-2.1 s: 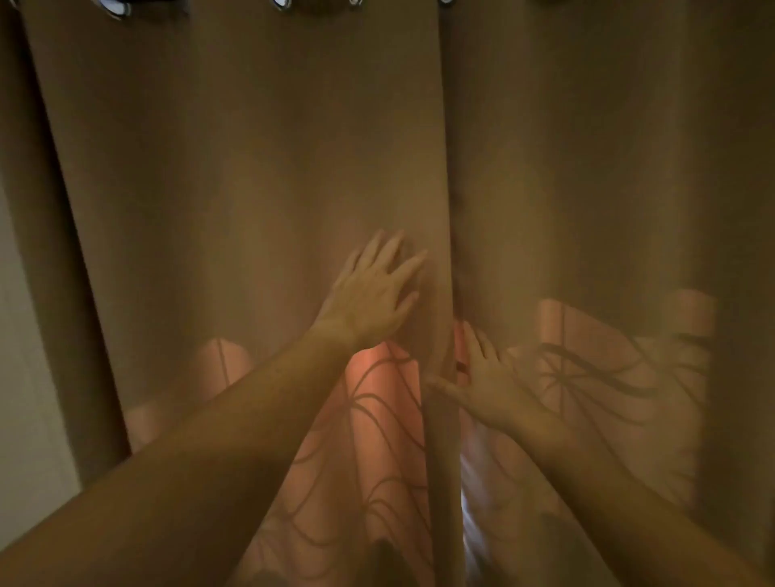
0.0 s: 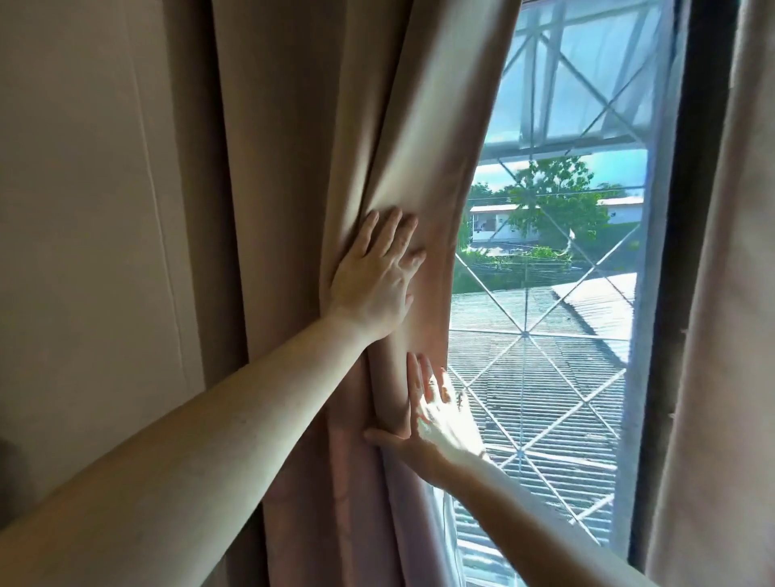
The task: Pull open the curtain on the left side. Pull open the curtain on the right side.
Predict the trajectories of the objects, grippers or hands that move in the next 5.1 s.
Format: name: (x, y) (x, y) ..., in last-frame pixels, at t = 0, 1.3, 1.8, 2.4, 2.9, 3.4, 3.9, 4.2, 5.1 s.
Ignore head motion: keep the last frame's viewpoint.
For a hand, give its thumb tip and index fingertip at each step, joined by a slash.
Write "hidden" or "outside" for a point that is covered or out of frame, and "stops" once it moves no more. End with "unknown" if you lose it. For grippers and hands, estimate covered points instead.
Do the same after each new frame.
beige curtain panel: (357, 272) (222, 273) (199, 277) (183, 286) (219, 302) (269, 297) (325, 313) stops
beige curtain panel: (733, 351) (733, 351) (733, 351) (733, 351) (733, 351) (733, 351) (733, 351) (733, 351) outside
left hand: (415, 286)/(426, 243) (231, 278)/(249, 248) (199, 273)/(212, 244) (180, 289)/(194, 258) (230, 311)/(242, 277) (327, 297)/(340, 252) (471, 299)/(479, 246) (607, 317)/(613, 253) outside
right hand: (367, 426)/(419, 351) (194, 401)/(245, 336) (167, 398)/(217, 336) (154, 412)/(203, 349) (199, 437)/(241, 367) (300, 437)/(326, 366) (429, 444)/(450, 366) (534, 464)/(555, 378) (686, 447)/(713, 363)

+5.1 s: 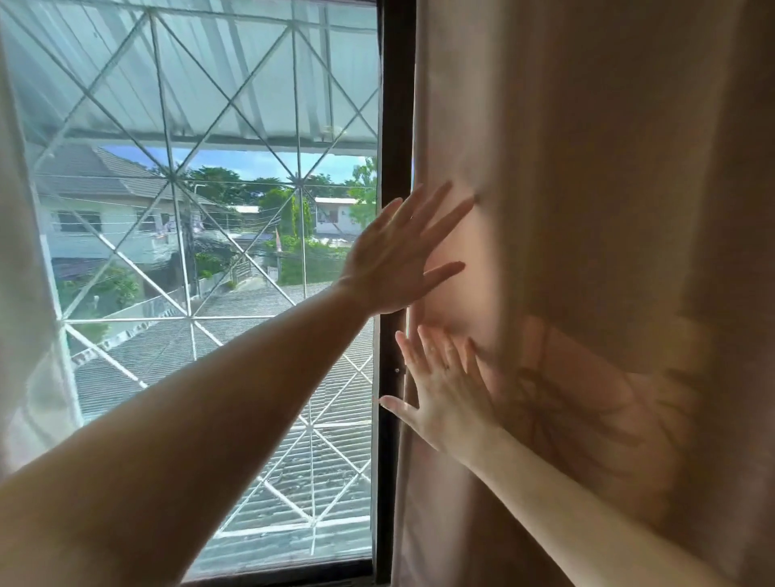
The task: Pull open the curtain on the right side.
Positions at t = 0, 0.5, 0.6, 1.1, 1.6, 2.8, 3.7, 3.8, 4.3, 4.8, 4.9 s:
beige curtain panel: (593, 290) (602, 300) (611, 303) (662, 301) (752, 298) outside outside outside outside outside outside
left hand: (465, 260)/(467, 194) (504, 246)/(507, 179) (512, 247)/(513, 180) (564, 250)/(565, 184) (643, 249)/(639, 185) (741, 247)/(739, 190) outside outside outside outside outside
right hand: (382, 393)/(404, 326) (411, 376)/(437, 313) (417, 375)/(447, 312) (468, 375)/(493, 319) (546, 370)/(564, 317) (648, 360)/(664, 320) (711, 357)/(714, 314) (721, 358)/(722, 315) outside outside outside

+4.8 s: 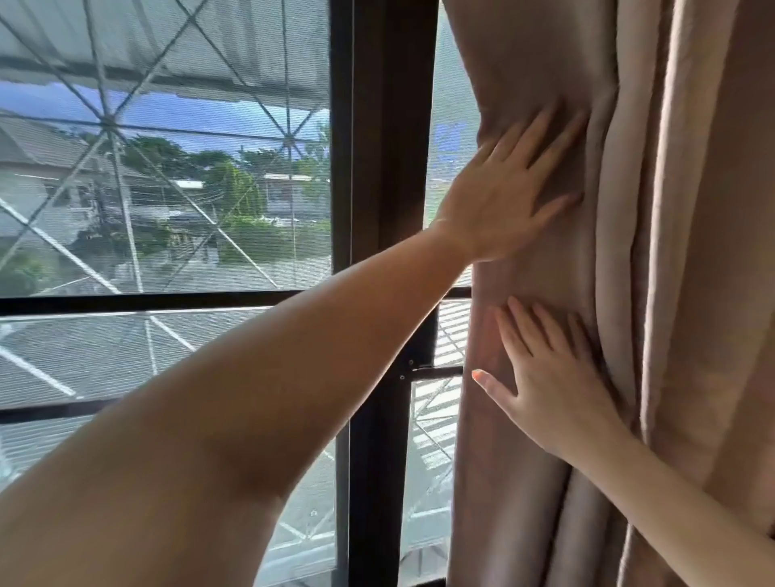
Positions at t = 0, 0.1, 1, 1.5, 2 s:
beige curtain panel: (624, 290) (635, 289) (593, 328) (445, 365) (349, 425)
left hand: (573, 193)/(569, 118) (583, 192)/(577, 118) (537, 218)/(534, 140) (408, 254)/(423, 163) (238, 294)/(262, 201)
right hand: (481, 372)/(507, 315) (490, 368)/(517, 313) (438, 399)/(474, 345) (302, 444)/(361, 373) (131, 514)/(221, 414)

